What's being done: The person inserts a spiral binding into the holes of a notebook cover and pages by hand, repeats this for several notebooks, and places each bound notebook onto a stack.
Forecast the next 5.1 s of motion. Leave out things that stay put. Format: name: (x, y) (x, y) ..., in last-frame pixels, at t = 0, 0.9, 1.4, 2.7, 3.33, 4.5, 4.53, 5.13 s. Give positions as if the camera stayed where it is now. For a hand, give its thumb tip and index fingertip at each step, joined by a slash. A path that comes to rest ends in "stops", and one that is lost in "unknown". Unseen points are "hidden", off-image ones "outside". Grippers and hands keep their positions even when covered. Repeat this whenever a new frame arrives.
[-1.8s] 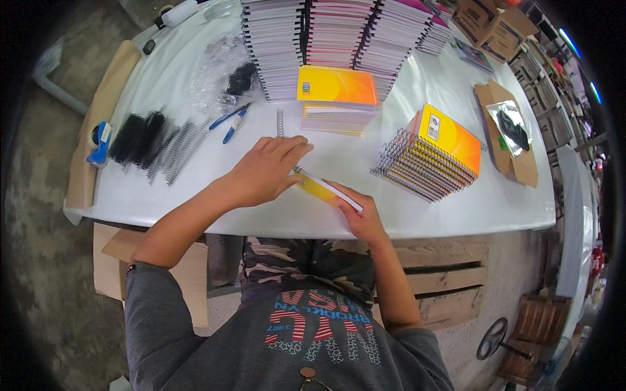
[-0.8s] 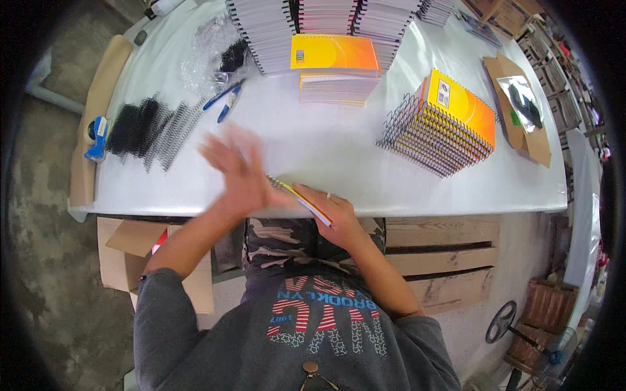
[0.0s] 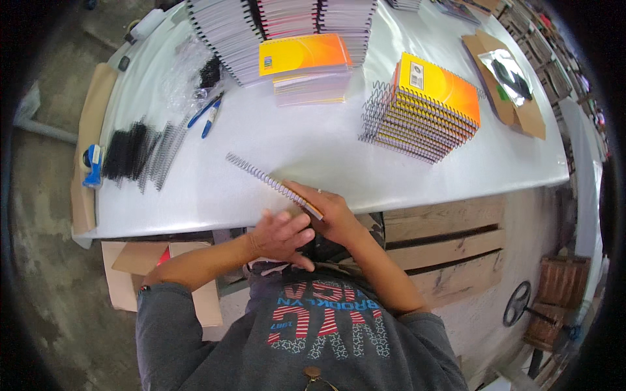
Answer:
yellow-orange notebook: (297, 199) (304, 186) (304, 189) (449, 86) (443, 84) stops
yellow-orange notebook: (303, 54) (303, 54) (303, 54) (303, 54) (325, 176) (320, 169) (320, 170) (315, 173)
black spiral coil: (267, 178) (281, 178) (282, 183) (439, 108) (448, 67) stops
left hand: (300, 263)/(306, 214) (313, 197)/(322, 180) (315, 194)/(318, 181) (391, 60)/(374, 52) (300, 195)/(305, 175) (271, 166)/(269, 169) (269, 165)/(268, 169) (263, 148)/(265, 162)
right hand: (298, 208)/(289, 179) (300, 192)/(291, 178) (301, 198)/(291, 182) (481, 122)/(480, 109) (347, 164)/(328, 149) (329, 177)/(324, 162) (329, 177)/(324, 162) (328, 180)/(320, 166)

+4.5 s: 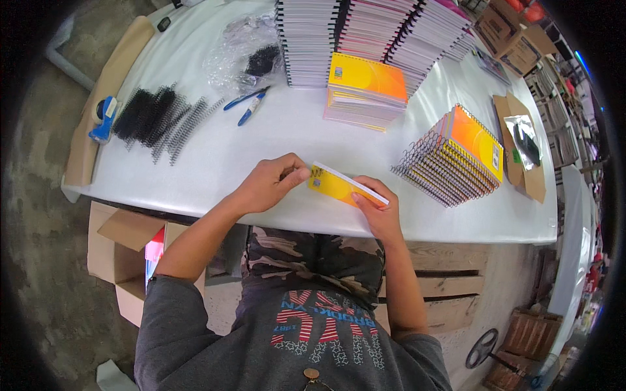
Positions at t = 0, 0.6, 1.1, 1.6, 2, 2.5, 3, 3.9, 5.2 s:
yellow-orange notebook: (345, 188) (340, 189) (341, 191) (337, 200) (325, 215) (325, 215) (322, 227) (342, 208) (480, 139)
black spiral coil: (307, 168) (303, 161) (313, 172) (299, 163) (279, 162) (288, 179) (272, 182) (324, 185) (471, 151)
left hand: (304, 172)/(298, 175) (302, 154)/(299, 168) (312, 176)/(316, 163) (313, 238)/(313, 182) (321, 237)/(297, 178) (316, 254)/(310, 195) (332, 246)/(329, 184) (353, 217)/(365, 206) (449, 125)/(439, 115)
right hand: (355, 197)/(354, 182) (353, 200)/(350, 185) (351, 199)/(346, 182) (345, 208)/(341, 190) (334, 220)/(328, 200) (330, 222)/(326, 202) (320, 228)/(318, 206) (333, 210)/(336, 198) (497, 174)/(499, 158)

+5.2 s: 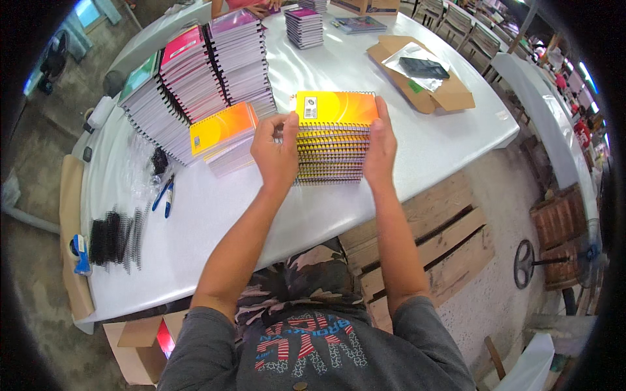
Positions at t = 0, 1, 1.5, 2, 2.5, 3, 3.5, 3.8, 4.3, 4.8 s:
yellow-orange notebook: (223, 128) (223, 133) (268, 225) (265, 221) (259, 222) (257, 226) (256, 232) (255, 239) (255, 263) (252, 261)
black spiral coil: (334, 124) (324, 134) stops
black spiral coil: hidden hidden (140, 225) (163, 212) (215, 217) (194, 212) (191, 238) (199, 229) (206, 241) (212, 251)
left hand: (294, 121)/(283, 119) (226, 158)/(222, 144) (142, 223)/(136, 221) (161, 223)/(163, 219) (211, 222)/(212, 223) (223, 228)/(220, 212) (224, 235)/(222, 210) (263, 282)/(234, 239) (256, 273)/(206, 239) (267, 277)/(235, 236)
right hand: (375, 123)/(375, 107) (349, 185)/(357, 160) (274, 226)/(265, 211) (274, 224)/(264, 213) (271, 224)/(260, 212) (268, 230)/(256, 220) (267, 236)/(252, 224) (267, 244)/(251, 231) (265, 265)/(243, 252) (262, 261)/(240, 245)

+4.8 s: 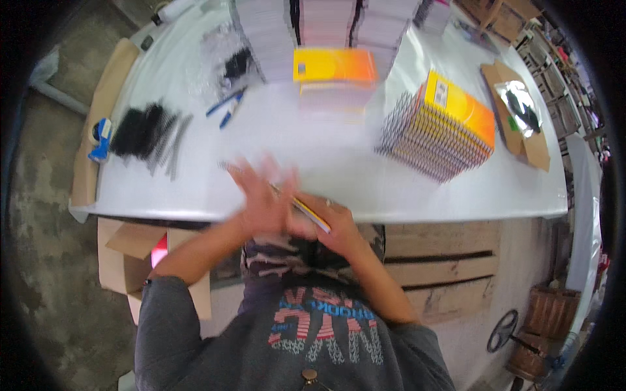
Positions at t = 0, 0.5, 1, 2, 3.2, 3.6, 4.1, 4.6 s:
yellow-orange notebook: (306, 211) (307, 198) (316, 192) (442, 98) (461, 107) stops
yellow-orange notebook: (335, 65) (335, 65) (335, 65) (335, 65) (340, 143) (322, 174) (320, 177) (318, 179)
black spiral coil: (262, 183) (284, 176) (287, 174) (467, 90) stops
left hand: (307, 232)/(296, 176) (316, 258)/(317, 204) (315, 201)/(331, 184) (421, 123)/(403, 76) (317, 151)/(335, 137) (301, 174)/(298, 148) (297, 177)/(293, 153) (188, 134)/(180, 127)
right hand: (314, 215)/(302, 189) (307, 211)/(300, 182) (310, 197)/(309, 185) (472, 160)/(475, 132) (388, 157)/(374, 145) (332, 180)/(328, 161) (329, 186)/(339, 174) (331, 188)/(327, 171)

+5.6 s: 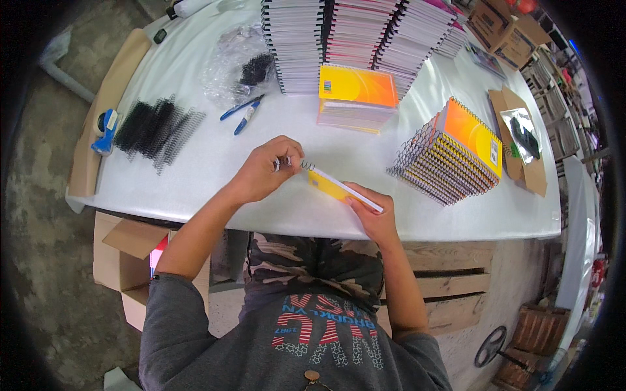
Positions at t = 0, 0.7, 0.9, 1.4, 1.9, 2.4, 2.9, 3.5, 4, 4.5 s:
yellow-orange notebook: (340, 191) (342, 193) (340, 194) (339, 197) (330, 207) (328, 219) (339, 204) stops
black spiral coil: (290, 161) (308, 168) (264, 169) (276, 164) (285, 165) (281, 175) (293, 181) (305, 175) (295, 175) (298, 173)
left hand: (300, 163)/(301, 157) (314, 174)/(320, 157) (304, 180)/(310, 162) (300, 186)/(308, 168) (310, 248)/(312, 197) (321, 235)/(302, 173) (313, 195)/(318, 187) (315, 188)/(317, 178) (320, 184)/(317, 177) (320, 179)/(317, 177)
right hand: (349, 201)/(346, 184) (347, 200)/(343, 182) (347, 202)/(342, 184) (345, 205)/(339, 188) (340, 217)/(335, 197) (330, 225)/(322, 206) (346, 210)/(340, 193) stops

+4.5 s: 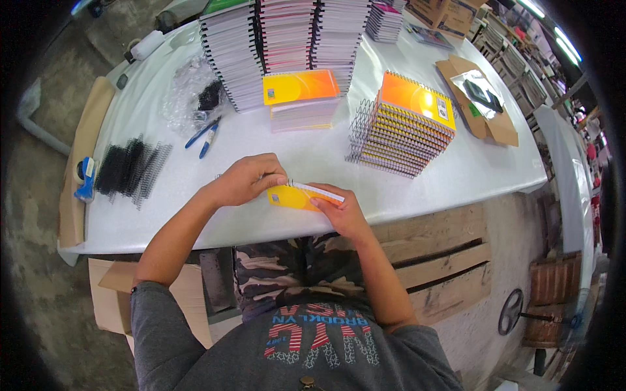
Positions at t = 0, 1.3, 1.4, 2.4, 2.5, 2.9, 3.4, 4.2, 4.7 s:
yellow-orange notebook: (303, 196) (305, 199) (305, 200) (289, 216) (292, 222) (296, 214) (279, 198) (290, 202) (293, 205)
black spiral coil: (260, 179) (261, 171) (261, 167) (251, 195) (251, 193) (248, 185) (265, 188) (267, 193) (268, 196)
left hand: (281, 180)/(278, 179) (287, 192)/(293, 181) (287, 194)/(293, 180) (303, 260)/(285, 206) (306, 237)/(272, 178) (309, 244)/(279, 191) (302, 225)/(298, 190) (306, 214)/(308, 197) (305, 209)/(307, 203)
right hand: (313, 201)/(307, 187) (311, 203)/(304, 186) (311, 203)/(304, 187) (294, 222)/(282, 201) (291, 224)/(279, 202) (288, 224)/(280, 197) (290, 211)/(284, 194) (288, 209)/(284, 201) (290, 212)/(288, 205)

